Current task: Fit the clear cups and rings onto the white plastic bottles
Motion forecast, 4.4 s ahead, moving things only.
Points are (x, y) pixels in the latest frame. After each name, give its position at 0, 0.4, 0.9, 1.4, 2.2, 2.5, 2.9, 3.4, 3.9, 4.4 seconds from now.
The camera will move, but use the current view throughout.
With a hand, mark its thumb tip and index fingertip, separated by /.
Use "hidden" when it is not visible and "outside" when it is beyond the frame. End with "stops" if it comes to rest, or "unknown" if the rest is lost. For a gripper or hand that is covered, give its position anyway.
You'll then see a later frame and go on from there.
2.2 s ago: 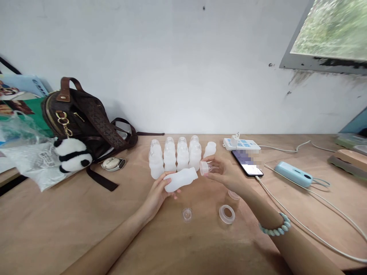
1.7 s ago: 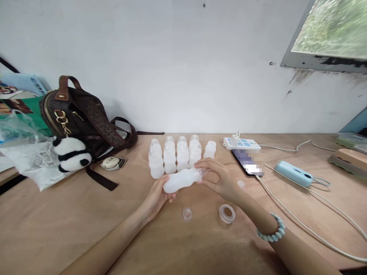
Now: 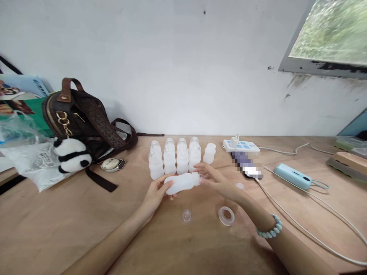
white plastic bottle: (181, 183) (184, 188) (182, 185) (182, 183) (183, 189) (180, 189) (179, 193) (179, 196) (191, 190) (205, 176)
clear ring with teat: (197, 179) (203, 183) (198, 180) (198, 178) (202, 186) (201, 186) (202, 190) (203, 194) (207, 182) (218, 169)
clear plastic cup: (239, 187) (239, 187) (239, 187) (223, 177) (210, 184) (211, 185) (212, 189) (213, 193) (215, 178) (222, 166)
clear plastic cup: (232, 200) (232, 200) (232, 200) (221, 180) stops
left hand: (176, 180)/(180, 178) (182, 196)/(182, 182) (178, 191)/(180, 180) (177, 187)/(179, 178) (178, 188)/(178, 181) (176, 191)/(175, 182) (175, 196)/(174, 184) (176, 197)/(174, 188) (182, 193)/(185, 187) (186, 195)/(187, 186)
right hand: (198, 179)/(195, 175) (196, 177)/(202, 185) (228, 181)/(231, 175) (220, 175)/(223, 176) (210, 188)/(206, 175) (210, 192)/(208, 177) (213, 198)/(212, 183) (209, 204)/(208, 187) (212, 186)/(211, 173) (210, 177)/(214, 166)

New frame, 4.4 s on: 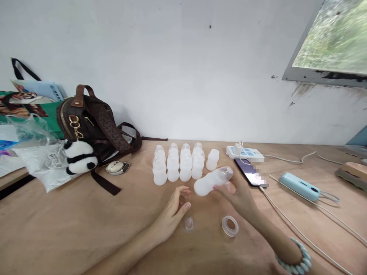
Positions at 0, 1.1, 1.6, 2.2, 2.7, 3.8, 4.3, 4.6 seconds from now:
white plastic bottle: (209, 183) (211, 167) stops
white plastic bottle: (213, 160) (213, 160) (213, 160) (213, 160) (213, 160) (216, 155) (190, 191) (180, 185)
clear ring with teat: (222, 176) (213, 158) hidden hidden hidden hidden hidden hidden
clear screw ring: (230, 226) (230, 226) (212, 206) (191, 208) (193, 213) stops
clear silicone teat: (189, 224) (189, 224) (191, 208) (191, 207) (193, 212) stops
clear plastic cup: (227, 173) (214, 155) stops
left hand: (189, 202)/(190, 192) (191, 207)/(193, 202) (192, 219)/(195, 204) (198, 222)/(195, 198) (199, 227)/(193, 214) (201, 235)/(198, 204) (188, 203)/(183, 181) (176, 190)/(174, 182)
right hand: (213, 184)/(218, 173) (220, 170)/(224, 168) (214, 214)/(212, 209) (195, 206)/(194, 203) (193, 207)/(195, 213) (220, 154)/(221, 155) (208, 185)/(206, 184) (189, 221)/(190, 195)

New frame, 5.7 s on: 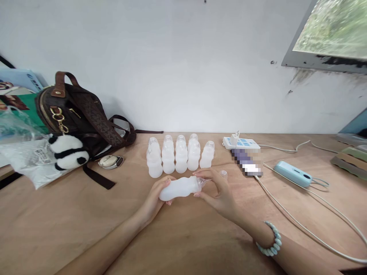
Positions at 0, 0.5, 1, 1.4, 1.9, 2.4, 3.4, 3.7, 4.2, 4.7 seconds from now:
white plastic bottle: (178, 188) (181, 183) (182, 187) (181, 185) (182, 186) (181, 185) (182, 189) (184, 193) (177, 183) (173, 180)
clear screw ring: (197, 183) (200, 180) (201, 183) (199, 182) (200, 183) (199, 182) (200, 185) (201, 187) (193, 178) (189, 174)
clear silicone teat: (202, 183) (206, 179) (205, 179) (204, 180) (204, 180) (204, 181) (206, 183) (204, 180) (199, 175) (196, 170)
clear plastic cup: (223, 175) (223, 175) (223, 175) (223, 175) (223, 175) (223, 175) (223, 175) (223, 175) (210, 189) (196, 204)
left hand: (173, 179)/(178, 185) (180, 188)/(178, 178) (181, 192)/(180, 181) (181, 190)/(178, 180) (182, 191)/(180, 181) (180, 188)/(179, 180) (181, 192)/(180, 184) (181, 199)/(182, 188) (174, 182)/(174, 179) (172, 177)/(171, 177)
right hand: (194, 192)/(197, 178) (205, 169)/(203, 185) (199, 174)/(204, 192) (196, 182)/(198, 188) (198, 181)/(197, 176) (196, 184)/(197, 181) (196, 183)/(201, 184) (196, 179)/(201, 188) (215, 173)/(218, 174) (189, 198)/(191, 202)

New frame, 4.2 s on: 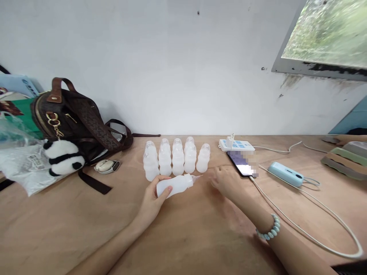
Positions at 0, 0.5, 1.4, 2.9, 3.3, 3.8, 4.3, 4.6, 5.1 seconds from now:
white plastic bottle: (173, 186) (170, 183) (176, 192) (179, 203) (179, 204) (177, 192) (196, 184) (206, 173) (204, 164)
clear screw ring: (189, 180) (186, 177) (195, 188) (197, 195) (198, 195) (194, 188) (205, 174) (209, 165) (207, 156)
clear silicone teat: (196, 178) (192, 173) (201, 185) (205, 193) (206, 193) (202, 186) (210, 168) (211, 160) (209, 151)
clear plastic cup: (206, 190) (191, 206) (202, 185) (204, 193) (205, 194) (203, 186) (210, 168) (211, 160) (209, 151)
left hand: (171, 185)/(170, 182) (168, 180)/(168, 180) (176, 194)/(174, 186) (181, 210)/(178, 197) (182, 211)/(179, 198) (173, 189)/(173, 185) (180, 197)/(182, 188) stops
right hand: (211, 176)/(214, 176) (186, 201)/(187, 205) (197, 180)/(196, 182) (194, 209)/(195, 191) (192, 207)/(195, 192) (195, 198)/(188, 183) (196, 182)/(199, 176) (203, 175)/(208, 168) (205, 174)/(208, 177)

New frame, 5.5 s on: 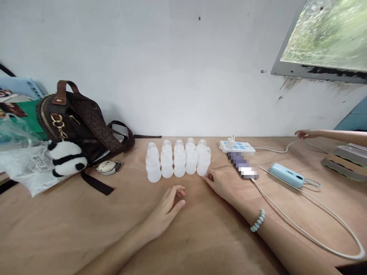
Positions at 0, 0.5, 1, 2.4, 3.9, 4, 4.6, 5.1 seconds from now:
left hand: (183, 200)/(186, 192) (185, 202)/(187, 199) (182, 203)/(187, 200) (188, 193)/(185, 198) (188, 193)/(185, 198) (188, 193)/(186, 198) (154, 171)/(139, 162) (159, 178)/(155, 169)
right hand: (205, 177)/(207, 182) (203, 179)/(202, 181) (198, 184)/(193, 183) (198, 187)/(198, 191) stops

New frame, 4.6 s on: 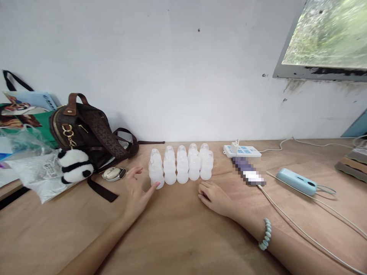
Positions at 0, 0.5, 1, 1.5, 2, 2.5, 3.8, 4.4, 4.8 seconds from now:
white plastic bottle: (157, 174) (157, 178) (181, 205) (178, 214) (174, 200) (181, 207) (180, 209) (179, 209) (167, 203)
clear plastic cup: (154, 160) (154, 162) (201, 196) (205, 197) (222, 184) stops
clear ring with teat: (155, 166) (155, 167) (195, 199) (196, 202) (185, 183) (197, 199) (198, 203) (199, 202) (202, 199)
left hand: (157, 177)/(142, 169) (162, 185)/(158, 175) (178, 214)/(180, 201) (178, 217)/(181, 219) (174, 204)/(181, 198) (181, 217)/(180, 202) (180, 219)/(179, 214) (180, 219)/(178, 216) (162, 195)/(172, 207)
right hand: (201, 195)/(202, 199) (201, 195)/(203, 199) (196, 204)/(194, 190) (198, 198)/(204, 199) (217, 188)/(226, 186) (195, 199)/(196, 198) (196, 201)/(192, 196) (196, 212)/(193, 201) (207, 201)/(199, 204)

